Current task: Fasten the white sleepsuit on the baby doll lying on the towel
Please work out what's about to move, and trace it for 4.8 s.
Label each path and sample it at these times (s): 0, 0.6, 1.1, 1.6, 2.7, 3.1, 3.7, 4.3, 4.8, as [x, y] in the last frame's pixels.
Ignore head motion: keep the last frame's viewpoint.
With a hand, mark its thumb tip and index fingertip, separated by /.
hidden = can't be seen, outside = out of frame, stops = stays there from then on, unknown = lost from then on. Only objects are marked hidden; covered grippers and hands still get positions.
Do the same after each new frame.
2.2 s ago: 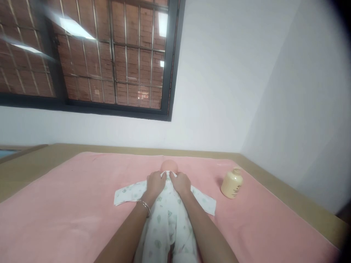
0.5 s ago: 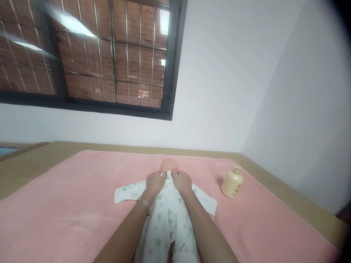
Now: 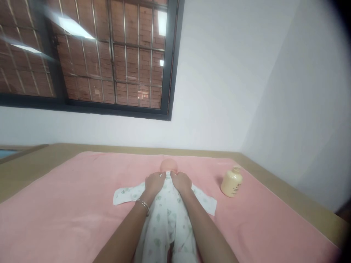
right hand: [173, 172]/[176, 177] [173, 171]/[177, 177] [171, 172]/[175, 178] [172, 172]/[175, 176] [170, 172]/[174, 178] [171, 173]/[175, 178] [169, 173]/[173, 178] [167, 173]/[171, 184] [172, 170]/[175, 177]

